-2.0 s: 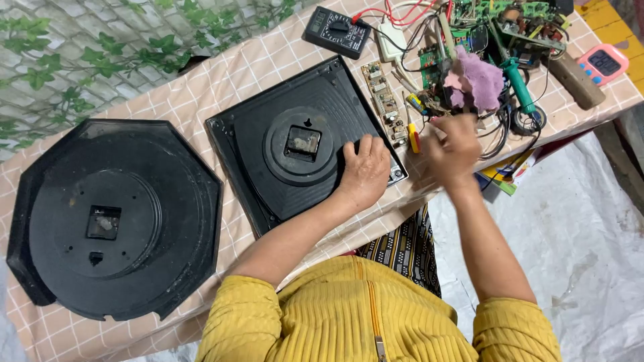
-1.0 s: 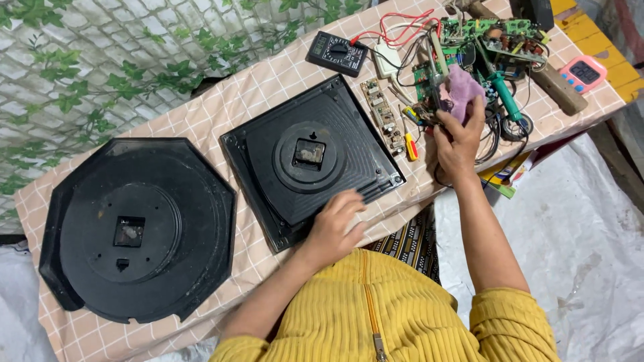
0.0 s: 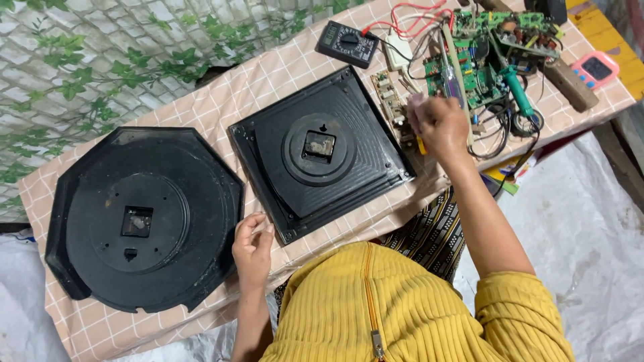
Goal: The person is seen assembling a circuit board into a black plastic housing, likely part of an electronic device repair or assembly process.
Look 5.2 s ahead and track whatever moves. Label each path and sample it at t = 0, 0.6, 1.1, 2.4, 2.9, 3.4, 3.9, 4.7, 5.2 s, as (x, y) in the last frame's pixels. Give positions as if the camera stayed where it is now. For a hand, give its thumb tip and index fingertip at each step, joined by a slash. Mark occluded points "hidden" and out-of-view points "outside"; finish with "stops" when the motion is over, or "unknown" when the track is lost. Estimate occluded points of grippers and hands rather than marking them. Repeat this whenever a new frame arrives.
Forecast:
purple-handled screwdriver: (450, 78) (446, 74) (432, 90) (423, 109) stops
long beige stick: (455, 70) (451, 51) (441, 66) (431, 112) stops
black folded eyeglasses: (495, 55) (495, 55) (495, 55) (495, 55) (495, 55) (499, 63) (590, 34) (558, 75) (563, 70)
left hand: (270, 226)/(264, 217) (280, 215)/(263, 198) (278, 212)/(258, 193) (257, 204)/(256, 193) (270, 174)/(278, 172) (267, 180)/(277, 176) (268, 187)/(276, 178) stops
right hand: (417, 113)/(422, 113) (440, 96)/(462, 79) (419, 106)/(441, 87) (483, 94)/(502, 90) (454, 113)/(465, 112) (484, 88)/(493, 87) (592, 76)/(587, 90) (557, 100)/(558, 104) (576, 93)/(588, 91)

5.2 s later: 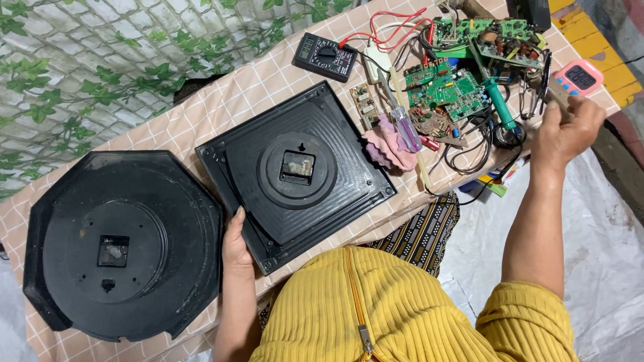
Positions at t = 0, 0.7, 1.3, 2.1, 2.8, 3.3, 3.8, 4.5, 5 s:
green circuit board with a row of copper terminals: (427, 77) (427, 77) (453, 68) (457, 94) (390, 140) (346, 165) (329, 179) (273, 165) (252, 193)
left hand: (241, 210)/(253, 197) (239, 207)/(252, 200) (239, 208)/(251, 201) (242, 212)/(239, 196) (255, 223)/(229, 205) (268, 225)/(244, 201) (317, 200)/(319, 191) (261, 185)/(263, 182) (238, 212)/(235, 213)
right hand: (557, 103)/(568, 102) (447, 95)/(459, 95) (473, 71)/(477, 78) (492, 102)/(491, 106) (419, 142)/(429, 146) (377, 172)/(382, 174) (361, 185)/(366, 185) (362, 192)/(368, 177) (354, 214)/(366, 176)

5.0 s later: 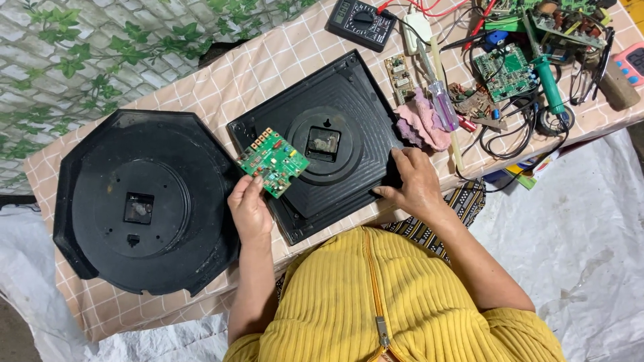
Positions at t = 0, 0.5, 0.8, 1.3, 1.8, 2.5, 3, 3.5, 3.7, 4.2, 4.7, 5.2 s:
pink cloth: (421, 123) (421, 123) (421, 123) (419, 115) (419, 108) (416, 113) (418, 105) (439, 89) (430, 91) (405, 95) (416, 103) (416, 103)
purple-handled screwdriver: (439, 98) (439, 98) (439, 98) (439, 98) (439, 98) (439, 98) (436, 85) (443, 65) (438, 68) (416, 86) (421, 83) (421, 83)
green circuit board with a row of copper terminals: (273, 162) (289, 156) (307, 146) stops
left hand: (258, 180)/(255, 180) (278, 169)/(278, 172) (294, 160)/(294, 163) stops
right hand: (376, 191)/(392, 152) (366, 187)/(385, 156) (400, 157)/(403, 135) (414, 147)/(420, 129) (408, 135)/(412, 123) (413, 141)/(428, 106) (432, 121)/(432, 107) (454, 97)/(456, 84) (441, 98)/(443, 89) (401, 119)/(420, 78) (444, 135)/(443, 127) (446, 136)/(443, 140)

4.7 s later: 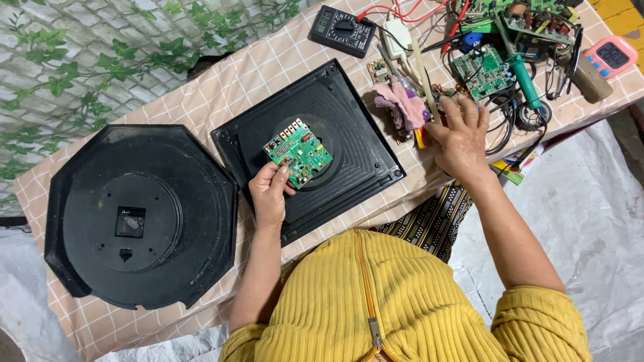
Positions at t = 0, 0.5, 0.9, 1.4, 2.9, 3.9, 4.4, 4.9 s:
green circuit board with a row of copper terminals: (297, 153) (298, 153) (297, 151) (295, 152) (309, 152) (308, 144) (309, 144) (312, 152)
left hand: (285, 169)/(287, 167) (284, 167)/(286, 166) (284, 166)/(286, 165) (282, 165)/(284, 164) (301, 139)/(302, 125) (320, 150)/(315, 148) (317, 149)/(317, 145) (316, 144)/(316, 141)
right hand: (428, 135)/(426, 127) (430, 136)/(427, 139) (428, 136)/(431, 140) (437, 135)/(440, 137) (325, 135)/(324, 132) stops

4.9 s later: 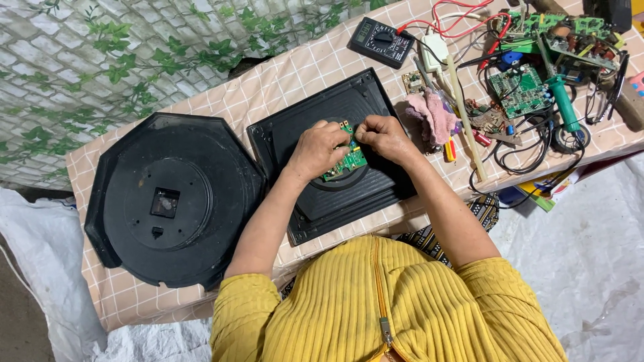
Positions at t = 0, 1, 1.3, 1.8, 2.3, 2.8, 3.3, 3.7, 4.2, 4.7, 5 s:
left hand: (347, 146)/(347, 142) (350, 147)/(353, 143) (353, 147)/(352, 142) (353, 146)/(353, 142) (352, 144)/(353, 143) (352, 146)/(357, 143) (352, 142)/(355, 140) (352, 141)/(353, 138) (351, 142)/(351, 136) (353, 142)/(350, 138) (349, 132)/(353, 128)
right hand: (357, 136)/(359, 138) (360, 142)/(360, 140) (362, 143)/(360, 141) (361, 144)/(362, 143) (360, 146)/(362, 145) (365, 150)/(364, 145) (367, 145)/(368, 140) (367, 147)/(368, 145) (376, 160)/(381, 163) (376, 168)/(379, 171) (375, 167)/(380, 171)

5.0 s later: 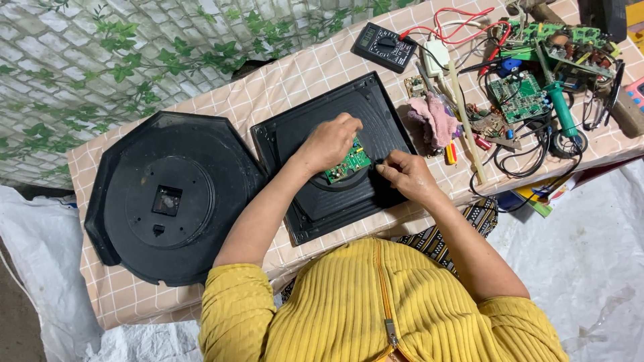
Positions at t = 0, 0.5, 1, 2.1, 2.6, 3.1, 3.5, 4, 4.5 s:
green circuit board with a row of copper terminals: (345, 160) (341, 154) (342, 153) (304, 169) stops
left hand: (353, 133)/(358, 130) (337, 179)/(312, 135) (347, 187)/(319, 133) (319, 198)/(276, 162) (320, 199)/(274, 157) (315, 193)/(273, 153) (313, 192)/(277, 149) (311, 190)/(276, 147) (316, 192)/(276, 149)
right hand: (378, 169)/(383, 173) (374, 164)/(375, 156) (375, 161)/(371, 155) (351, 162)/(348, 157) (350, 159)/(346, 153) (346, 165)/(343, 161) (343, 168)/(346, 169) (344, 167)/(347, 163) (346, 168)/(349, 165)

